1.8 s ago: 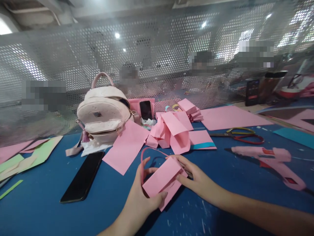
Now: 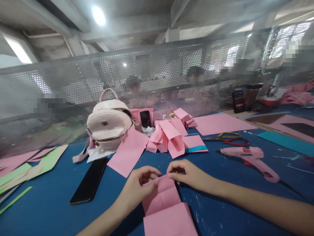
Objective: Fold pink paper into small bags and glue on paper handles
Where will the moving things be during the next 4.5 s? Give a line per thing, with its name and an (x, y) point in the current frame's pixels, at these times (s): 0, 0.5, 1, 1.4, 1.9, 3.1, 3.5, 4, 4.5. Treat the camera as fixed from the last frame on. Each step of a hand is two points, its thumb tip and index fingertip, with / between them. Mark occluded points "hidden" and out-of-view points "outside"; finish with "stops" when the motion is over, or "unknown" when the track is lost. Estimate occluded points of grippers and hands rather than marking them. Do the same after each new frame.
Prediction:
left hand: (160, 181)/(163, 176) (160, 179)/(161, 182) (156, 168)/(162, 180) (149, 191)/(153, 187) (160, 180)/(158, 186) (161, 177)/(160, 182) (158, 178)/(160, 183) (158, 177)/(161, 184) (158, 175)/(162, 183)
right hand: (167, 176)/(168, 179) (162, 177)/(162, 177) (168, 178)/(167, 179) (171, 185)/(169, 185) (167, 186)/(166, 184) (162, 174)/(166, 175) (164, 183)/(162, 182) stops

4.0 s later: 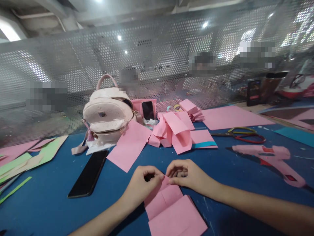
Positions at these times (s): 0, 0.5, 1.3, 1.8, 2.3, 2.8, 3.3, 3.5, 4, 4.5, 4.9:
left hand: (162, 175)/(165, 183) (162, 174)/(166, 182) (163, 175)/(167, 184) (161, 181)/(167, 187) (163, 180)/(166, 186) (163, 181)/(166, 186) (163, 182)/(167, 188) (162, 183)/(167, 189) (161, 183)/(165, 189) (165, 181)/(163, 189) (156, 160)/(160, 163)
right hand: (167, 183)/(167, 177) (168, 182)/(166, 179) (174, 183)/(169, 184) (172, 184)/(168, 186) (167, 184)/(169, 182) (170, 182)/(171, 184) (170, 181)/(173, 183) (170, 181)/(174, 184) (173, 181)/(175, 182) (170, 181)/(172, 184) (170, 172)/(174, 175)

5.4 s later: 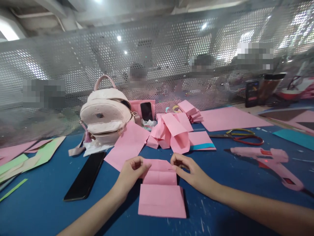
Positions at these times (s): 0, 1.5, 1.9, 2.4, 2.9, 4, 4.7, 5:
pink paper bag with handle: (161, 189) (176, 203) (178, 204) (185, 207) (183, 209) stops
left hand: (152, 163)/(145, 169) (160, 176)/(159, 174) (162, 178)/(163, 173) (165, 180)/(167, 179) (167, 184)/(165, 180) (167, 185)/(164, 185) (165, 188)/(162, 189) (164, 182)/(167, 178)
right hand: (171, 165)/(174, 169) (169, 175)/(169, 175) (168, 172)/(168, 175) (169, 173)/(170, 179) (169, 176)/(169, 182) (170, 179)/(168, 183) (170, 179)/(168, 183) (170, 175)/(171, 181)

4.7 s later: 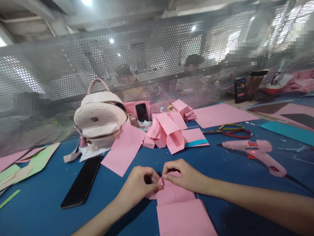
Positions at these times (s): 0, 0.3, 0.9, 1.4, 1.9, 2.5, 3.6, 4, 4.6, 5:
pink paper bag with handle: (181, 206) (181, 206) (180, 206) (180, 207) (180, 208) (183, 207) (181, 204) (168, 195) (174, 195) (169, 190)
left hand: (162, 186)/(159, 187) (161, 180)/(163, 176) (159, 183)/(166, 177) (161, 182)/(166, 179) (163, 183)/(161, 179) (164, 181)/(160, 188) (162, 174)/(157, 182) (152, 169)/(151, 175) (156, 172)/(153, 180) (153, 171)/(152, 173)
right hand: (166, 176)/(165, 181) (166, 173)/(167, 178) (164, 172)/(165, 178) (164, 173)/(163, 179) (165, 174)/(165, 180) (166, 177)/(166, 182) (164, 183)/(164, 178) (165, 166)/(168, 171) (165, 165)/(169, 172) (167, 159)/(165, 165)

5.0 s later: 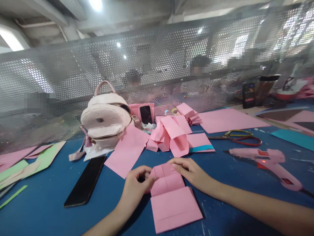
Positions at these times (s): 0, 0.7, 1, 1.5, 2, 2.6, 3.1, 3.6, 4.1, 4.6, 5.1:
pink paper bag with handle: (172, 196) (171, 194) (170, 195) (171, 193) (169, 201) (168, 205) (170, 208) (170, 207) (170, 209) stops
left hand: (157, 175)/(155, 178) (155, 175)/(155, 168) (155, 176)/(157, 170) (155, 173)/(155, 166) (162, 170)/(164, 172) (161, 173)/(164, 179) (162, 174)/(165, 179) (163, 176)/(165, 181) (163, 175)/(167, 180) (164, 176)/(168, 178) (164, 178)/(168, 181)
right hand: (170, 164)/(169, 170) (170, 166)/(167, 165) (171, 168)/(168, 168) (170, 169)/(167, 163) (168, 174)/(165, 167) (169, 181)/(164, 174) (171, 178)/(169, 182) (172, 178)/(168, 180) (173, 180)/(168, 182) (171, 182)/(168, 184) (169, 184)/(167, 186)

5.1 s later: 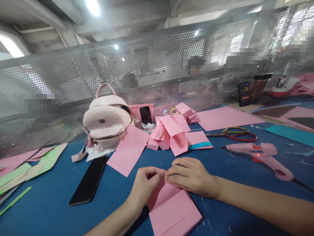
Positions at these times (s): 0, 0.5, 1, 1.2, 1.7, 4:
pink paper bag with handle: (172, 203) (170, 202) (171, 199) (172, 199) (171, 201) (165, 195)
left hand: (165, 173)/(169, 176) (162, 171)/(169, 172) (162, 171)/(168, 173) (163, 171)/(167, 175) (167, 177)/(165, 184) unknown
right hand: (170, 179)/(168, 181) (166, 172)/(172, 178) (167, 172)/(173, 176) (167, 171)/(173, 176) (169, 172)/(169, 175) (168, 167)/(176, 174)

